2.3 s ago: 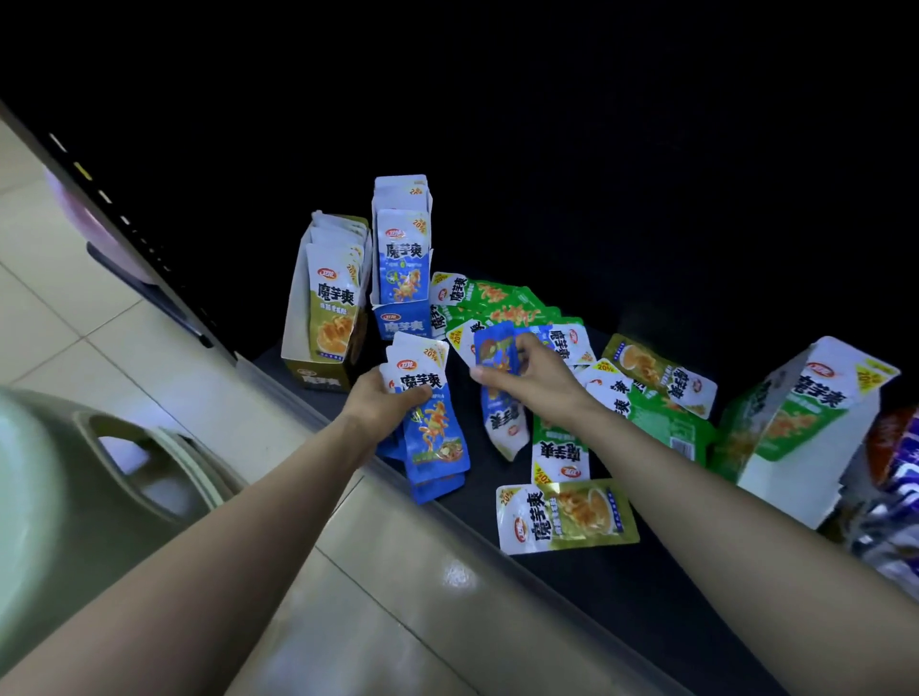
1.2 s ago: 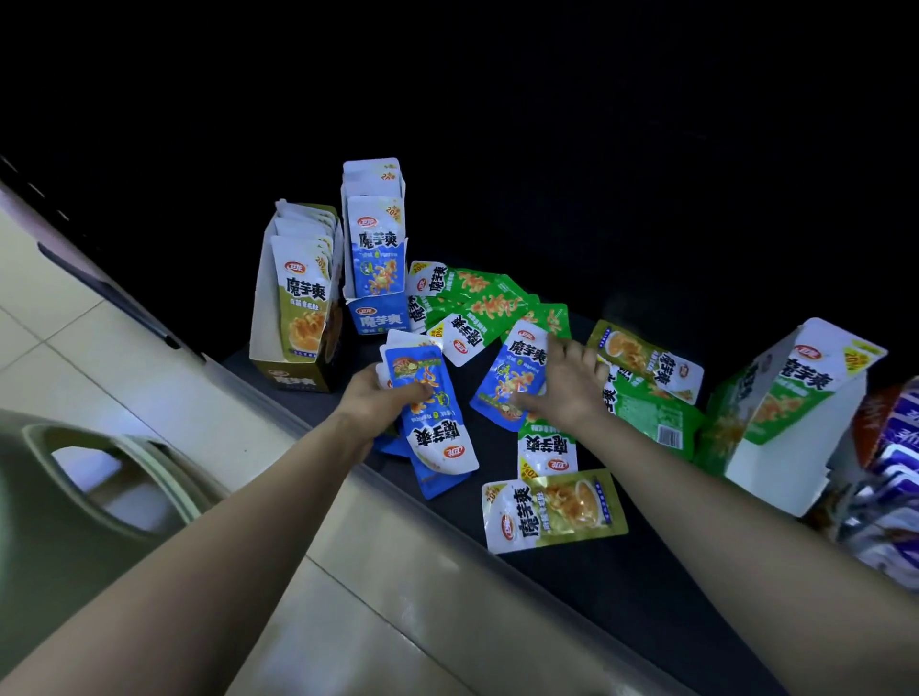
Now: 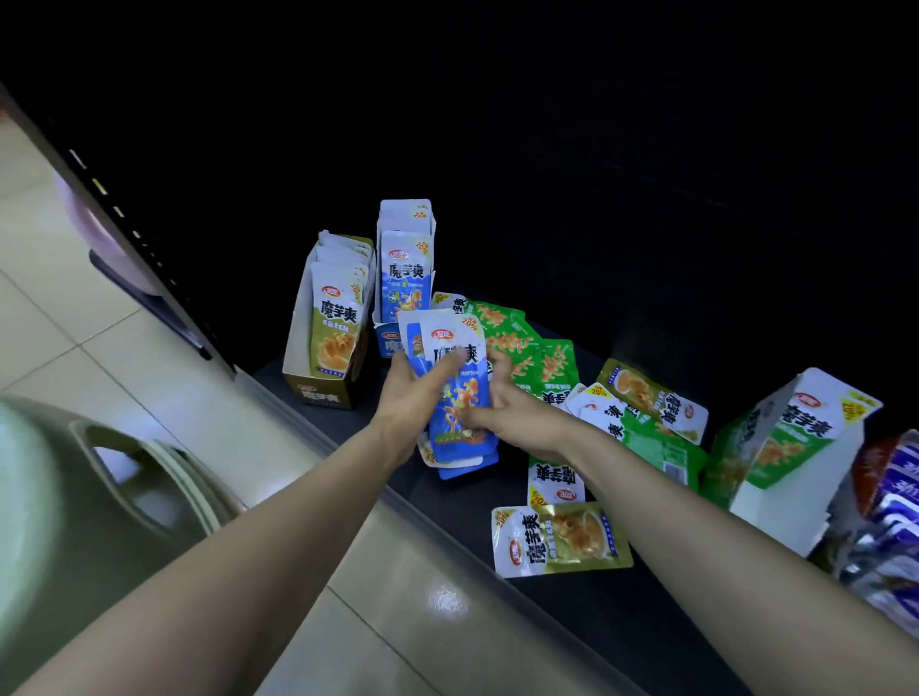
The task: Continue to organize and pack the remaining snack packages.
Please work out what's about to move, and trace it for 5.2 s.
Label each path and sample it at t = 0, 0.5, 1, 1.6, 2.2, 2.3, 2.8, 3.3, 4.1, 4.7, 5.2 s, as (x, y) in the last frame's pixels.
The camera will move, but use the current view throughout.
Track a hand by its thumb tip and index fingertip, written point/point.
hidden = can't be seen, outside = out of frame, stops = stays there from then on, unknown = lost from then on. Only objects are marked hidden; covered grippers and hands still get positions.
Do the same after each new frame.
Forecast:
blue snack box: (405, 276) (405, 276) (405, 276) (412, 333) (428, 413) (428, 416) (427, 400) (409, 386) (363, 373) stops
bunch of blue snack packets: (449, 390) (448, 334) (420, 335) (457, 415) (439, 342) (436, 345) (433, 377) (409, 383) (362, 376) stops
blue snack packet: (459, 380) (447, 328) (416, 330) (461, 416) (444, 348) (438, 351) (434, 379) (409, 386) (373, 374) stops
bunch of green snack packets: (517, 349) (517, 349) (517, 349) (517, 349) (517, 349) (517, 349) (517, 349) (517, 349) (517, 349) (562, 349) (571, 393)
left hand: (461, 347)/(448, 343) (365, 388)/(357, 360) (340, 374)/(345, 350) (404, 359)/(386, 358) (405, 388)/(385, 378) (399, 389)/(387, 379) (410, 398)/(391, 355) (385, 394)/(370, 340) (509, 377)/(499, 344) (503, 370)/(491, 339) (521, 412)/(469, 369)
right hand: (460, 416)/(477, 356) (425, 337)/(434, 321) (407, 340)/(422, 305) (449, 424)/(456, 382) (414, 350)/(451, 315) (407, 357)/(440, 326) (432, 386)/(449, 361) (423, 403)/(439, 327) (548, 405)/(548, 359) (542, 412)/(544, 374) (568, 404)/(599, 377)

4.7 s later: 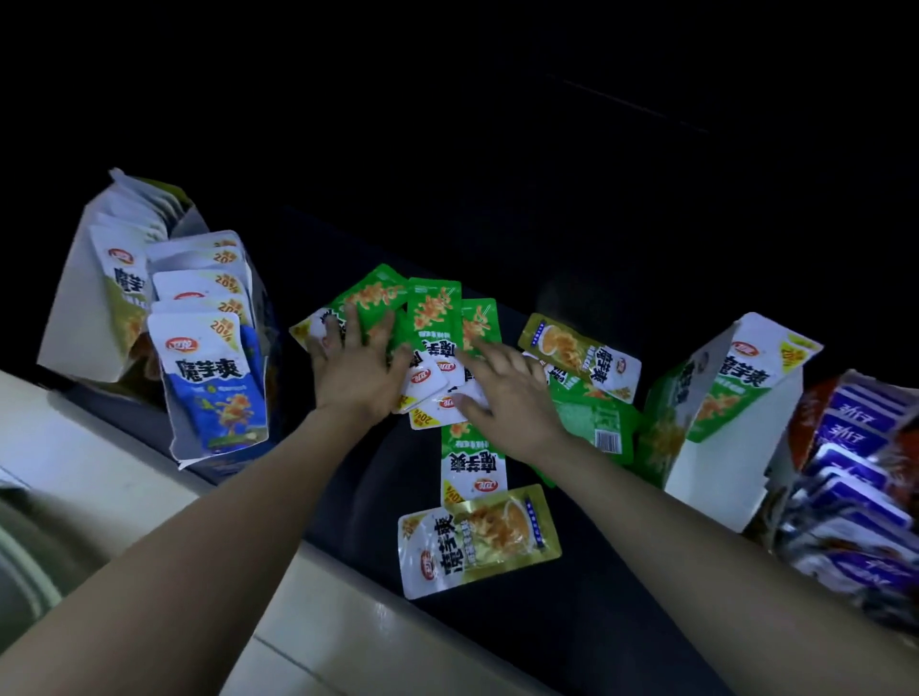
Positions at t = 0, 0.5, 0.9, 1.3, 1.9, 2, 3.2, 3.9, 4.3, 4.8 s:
bunch of green snack packets: (427, 342) (443, 393) (440, 429) (446, 393) (479, 396) (500, 387) (793, 408) (770, 416) (778, 457) (806, 480)
bunch of green snack packets: (586, 423) (586, 423) (586, 423) (586, 423) (586, 423) (586, 423) (586, 423) (586, 423) (586, 423) (551, 465)
left hand: (405, 344)/(389, 305) (428, 395)/(362, 348) (454, 430)/(412, 379) (430, 381)/(383, 353) (454, 383)/(458, 373) (472, 392)/(487, 368) (660, 448)/(672, 443) (679, 439)/(711, 340) (698, 424)/(731, 369) (515, 451)/(512, 391)
right hand: (454, 390)/(455, 344) (483, 377)/(520, 338) (443, 397)/(455, 383) (452, 358)/(496, 328) (478, 358)/(500, 343) (493, 354)/(514, 341) (742, 402)/(796, 381) (715, 443)/(813, 386) (725, 450)/(801, 397) (573, 481)/(555, 446)

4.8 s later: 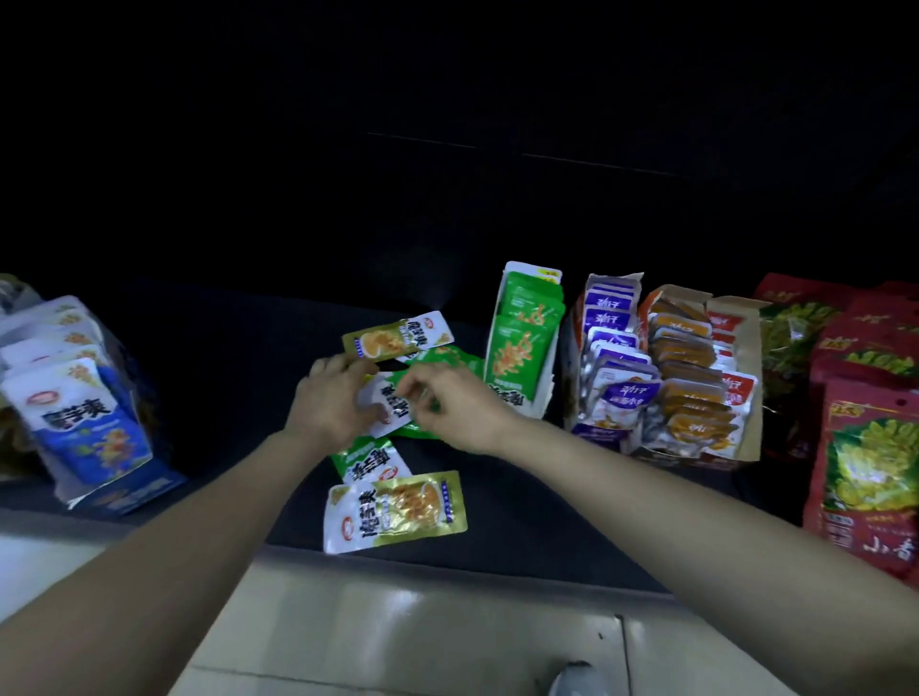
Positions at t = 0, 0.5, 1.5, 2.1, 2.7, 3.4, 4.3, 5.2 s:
bunch of green snack packets: (402, 402) (421, 404) (444, 436) (412, 424) (433, 407) (406, 396) (381, 397) (414, 403)
left hand: (385, 409)/(373, 366) (407, 413)/(378, 372) (367, 429)/(368, 383) (350, 478)/(342, 405) (389, 447)/(350, 401) (347, 418)/(341, 402) (317, 342)/(336, 358) (360, 457)/(309, 390)
right hand: (417, 405)/(401, 387) (458, 424)/(455, 402) (444, 427)/(450, 404) (413, 416)/(419, 388) (433, 399)/(447, 369) (389, 384)/(414, 353) (377, 370)/(405, 338) (396, 379)/(414, 365)

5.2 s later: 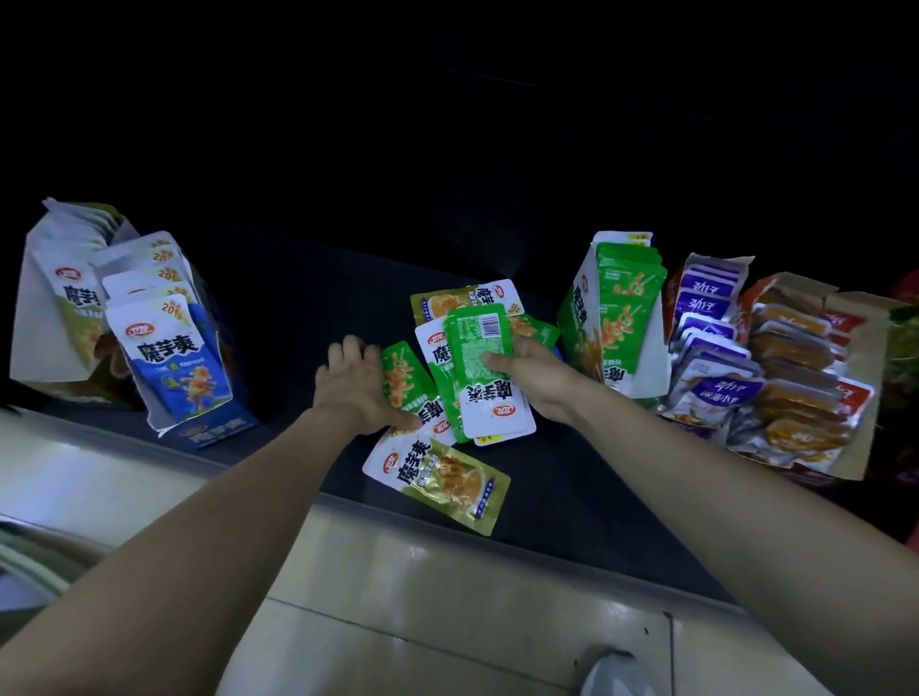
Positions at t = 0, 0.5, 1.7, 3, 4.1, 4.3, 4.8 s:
bunch of green snack packets: (481, 373) (450, 334) (620, 311) (609, 338) stops
gold snack packet: (437, 478) (437, 478) (437, 478) (437, 478) (430, 475) (439, 441) (420, 285)
gold snack packet: (464, 299) (464, 299) (464, 299) (464, 299) (422, 318) (393, 341) (247, 343)
green snack packet: (536, 332) (536, 332) (536, 332) (456, 361) (458, 409) stops
left hand: (422, 421)/(374, 349) (396, 313)/(378, 284) (565, 365)/(579, 320) (420, 357)/(417, 327) (410, 332)/(395, 326) (392, 336)/(378, 331) (355, 294)/(368, 305)
right hand: (466, 347)/(480, 334) (456, 311)/(483, 299) (631, 316)/(655, 286) (480, 373)/(482, 357) (441, 486)/(437, 430) (446, 446)/(453, 425) (406, 293)/(397, 284)

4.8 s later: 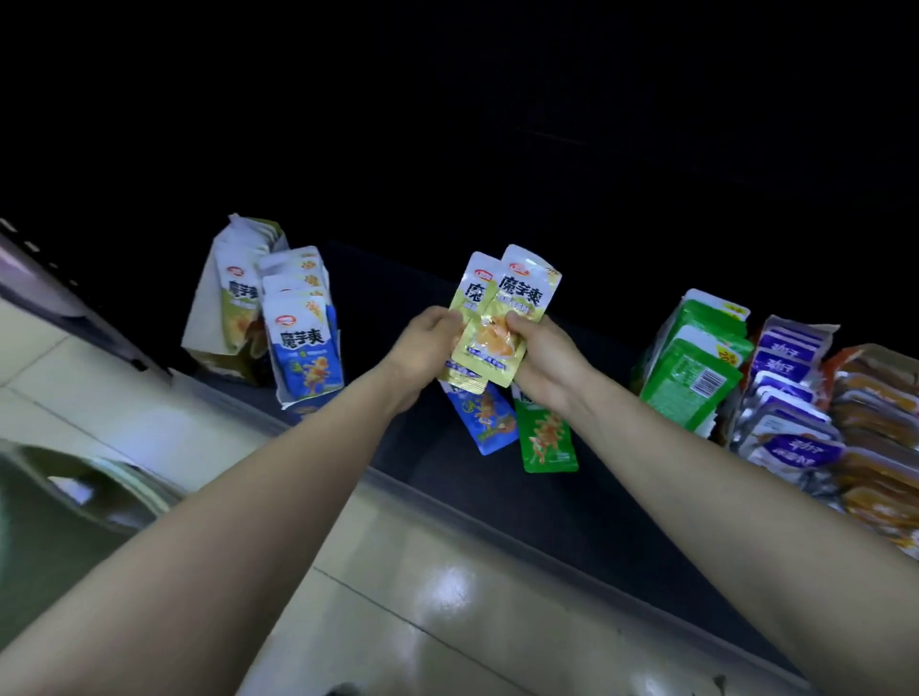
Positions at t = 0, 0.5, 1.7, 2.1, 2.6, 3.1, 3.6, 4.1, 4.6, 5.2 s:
gold snack box: (230, 304) (239, 299) (351, 312) (363, 318) stops
gold snack packet: (507, 314) (352, 302) (437, 339) (435, 256) (374, 276) (365, 325) stops
gold snack packet: (472, 316) (303, 300) (418, 367) (408, 269) (381, 225) (360, 301) hidden hidden hidden hidden
blue snack packet: (484, 418) (484, 418) (484, 418) (484, 418) (484, 418) (484, 418) (484, 418) (487, 405) (509, 359) (413, 311)
left hand: (460, 313)/(468, 323) (237, 352)/(238, 341) (376, 381)/(395, 358) (355, 318)/(358, 315) (339, 325)/(335, 294) (345, 334)/(314, 285) (469, 377)/(485, 367) (462, 456)/(481, 433) (415, 412)/(433, 377) (410, 400)/(407, 329)
right hand: (500, 318)/(492, 310) (338, 310)/(329, 292) (435, 340)/(438, 337) (436, 277)/(429, 262) (391, 291)/(396, 254) (382, 316)/(380, 270) (518, 350)/(502, 336) (487, 410)/(521, 385) (503, 373)/(520, 360) (440, 343)/(437, 310)

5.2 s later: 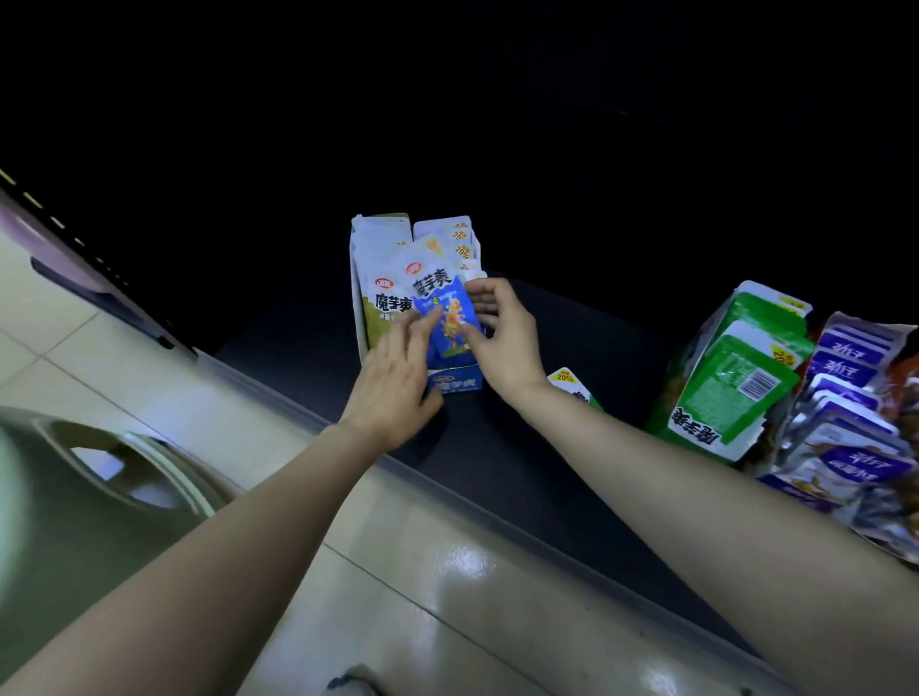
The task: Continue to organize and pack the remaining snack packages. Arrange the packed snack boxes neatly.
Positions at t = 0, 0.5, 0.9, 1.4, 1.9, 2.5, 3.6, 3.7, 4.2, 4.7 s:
blue snack box: (451, 309) (451, 309) (451, 309) (451, 309) (451, 309) (451, 309) (587, 311) (587, 307) (596, 286) (596, 286)
gold snack box: (379, 291) (379, 291) (379, 291) (379, 291) (379, 291) (379, 291) (507, 352) stops
gold snack packet: (385, 307) (385, 307) (385, 307) (385, 307) (385, 307) (385, 307) (507, 370) (513, 374) (508, 372) (509, 386)
blue snack packet: (438, 297) (442, 297) (449, 302) (449, 302) (449, 302) (449, 302) (592, 321) (591, 318) (600, 300) (600, 300)
green snack packet: (572, 387) (572, 387) (585, 429) (636, 339) (738, 409) (736, 385) stops
left hand: (432, 390)/(431, 316) (432, 384)/(445, 332) (488, 380)/(508, 359) (533, 338)/(535, 301) (692, 428)/(703, 352) (506, 312)/(524, 302) (491, 383)/(469, 345) (495, 385)/(476, 343) (499, 367)/(497, 296) (514, 350)/(498, 337)
right hand: (465, 331)/(463, 296) (465, 345)/(483, 335) (557, 406)/(585, 361) (628, 335)/(636, 311) (764, 393)/(788, 358) (591, 305)/(575, 284) (642, 340)/(630, 312) (631, 306)/(625, 283) (534, 354)/(536, 302) (532, 361)/(538, 322)

